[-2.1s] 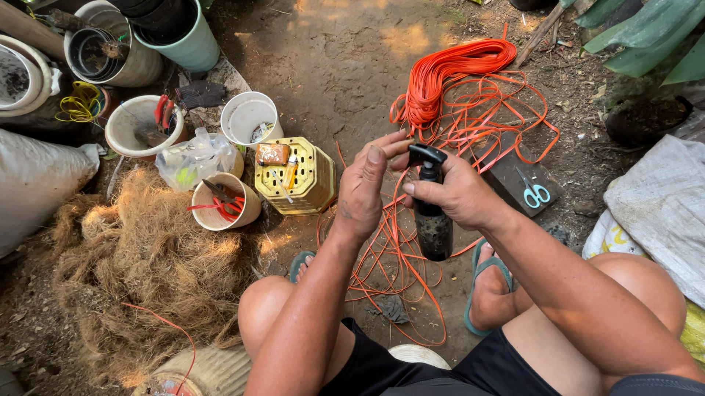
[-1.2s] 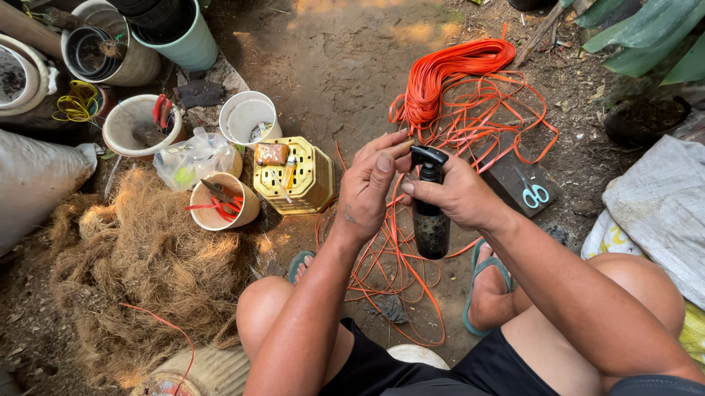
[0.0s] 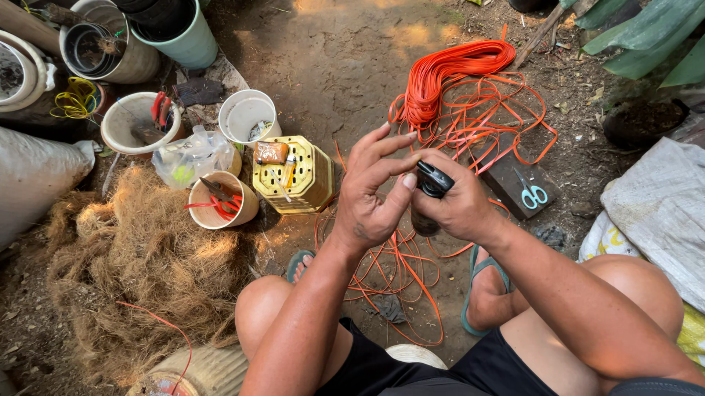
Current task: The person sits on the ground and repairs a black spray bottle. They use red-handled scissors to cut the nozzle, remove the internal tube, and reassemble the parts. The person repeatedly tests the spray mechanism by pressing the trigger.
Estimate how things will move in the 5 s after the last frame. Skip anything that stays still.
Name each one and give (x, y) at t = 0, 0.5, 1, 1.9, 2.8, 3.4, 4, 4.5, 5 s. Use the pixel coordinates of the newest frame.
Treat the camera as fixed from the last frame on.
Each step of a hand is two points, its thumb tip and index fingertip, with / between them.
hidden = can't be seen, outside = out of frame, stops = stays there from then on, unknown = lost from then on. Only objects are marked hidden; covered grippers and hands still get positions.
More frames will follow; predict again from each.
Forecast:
black spray bottle body: (425, 219) (429, 224) (427, 224) (428, 229) (425, 225) (428, 226) (442, 199) (428, 184) (455, 218)
black spray head with clear tube: (433, 179) (435, 182) (435, 185) (435, 181) (433, 165) (452, 148) (480, 120) (463, 139) (492, 137)
left hand: (410, 181)/(416, 159) (409, 185)/(420, 164) (410, 187)/(420, 168) (412, 187)/(417, 166) (399, 175)/(408, 139) (397, 166)/(401, 137) (446, 206)/(404, 128) (451, 205)/(418, 164) (463, 265)/(467, 240)
right hand: (408, 193)/(406, 170) (409, 196)/(405, 175) (405, 199)/(404, 180) (410, 202)/(405, 176) (408, 189)/(407, 174) (424, 169)/(421, 159) (458, 135)/(454, 122) (425, 150)/(422, 143) (460, 174)/(452, 178)

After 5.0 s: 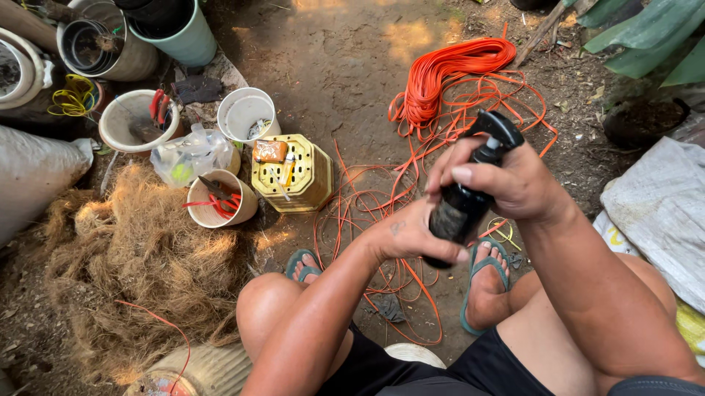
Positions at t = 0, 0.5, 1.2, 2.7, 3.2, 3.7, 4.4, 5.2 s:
black spray bottle body: (456, 216) (445, 194) (444, 181) (444, 209) (449, 207) (447, 224) stops
black spray head with clear tube: (495, 134) (483, 143) (484, 116) (649, 51) outside (640, 82) (627, 46) (629, 93)
left hand: (464, 263)/(468, 238) (460, 216)/(447, 168) (450, 207)/(436, 161) (443, 235)/(443, 196) (456, 227)/(449, 196) (443, 237)/(444, 211) (427, 237)/(428, 197) (410, 177)/(408, 161)
right hand: (462, 172)/(453, 175) (447, 178)/(429, 162) (453, 158)/(464, 129) (678, 33)/(678, 35) outside (662, 75)/(670, 71) (646, 45)/(659, 37) (674, 62)/(639, 59)

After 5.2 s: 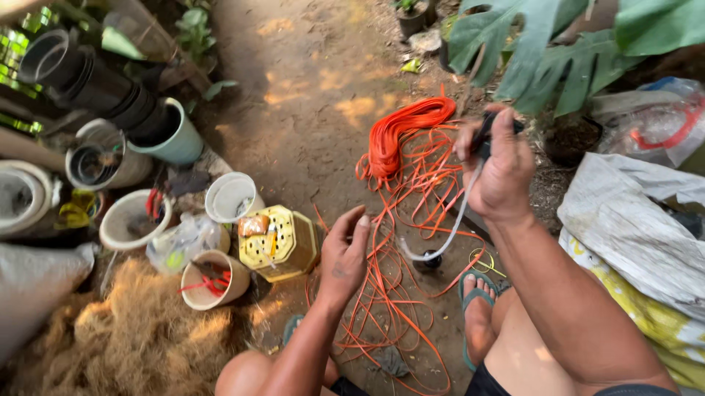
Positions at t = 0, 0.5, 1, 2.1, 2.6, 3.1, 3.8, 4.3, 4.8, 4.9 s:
black spray head with clear tube: (487, 132) (476, 130) (470, 130) (499, 126) (487, 133) (488, 135) (457, 139) (385, 179) (323, 214) (333, 207)
left hand: (361, 219)/(360, 207) (356, 216)/(356, 207) (383, 230)/(385, 215) (384, 237)/(385, 226) (386, 235)/(381, 222) (386, 235)/(382, 222) (343, 223)/(349, 217) (341, 229)/(342, 222) stops
right hand: (503, 109)/(486, 110) (502, 98)/(467, 104) (491, 108)/(463, 108) (521, 117)/(500, 98) (516, 118)/(491, 119) (514, 117)/(488, 118) (496, 123)/(452, 128) (501, 220)/(510, 206) (497, 227)/(502, 218) (497, 227)/(504, 218)

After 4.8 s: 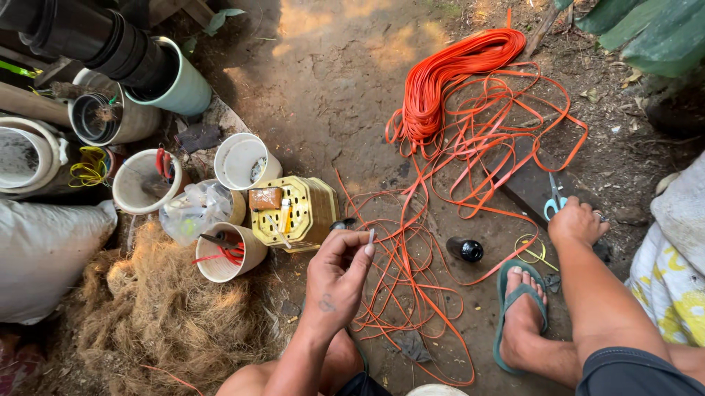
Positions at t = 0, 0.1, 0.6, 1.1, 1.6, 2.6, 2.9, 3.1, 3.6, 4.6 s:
black spray head with clear tube: (344, 224) (357, 218) (355, 216) (364, 259) (358, 287) (393, 289) (381, 277) (395, 257) (402, 238) (438, 187)
light blue-handled scissors: (555, 200) (558, 201) (556, 200) (499, 156) (362, 380) (484, 178) (552, 192) (560, 209) (555, 223) (533, 287)
left hand: (371, 249)/(374, 241) (370, 249)/(372, 242) (368, 247)/(369, 239) (358, 240)/(362, 234) (338, 243)/(343, 237) (332, 244)/(341, 239) (320, 262)/(324, 254) (323, 259)/(324, 250) (314, 231)/(320, 222) (352, 238)/(344, 212)
right hand: (564, 213)/(573, 202) (565, 213)/(576, 202) (552, 214)/(567, 206) (492, 157)/(502, 140) (409, 295)/(398, 248) (475, 177)/(487, 150) (538, 200)/(554, 200) (558, 211)/(576, 207) (531, 181)/(540, 187) (431, 206)/(422, 192)

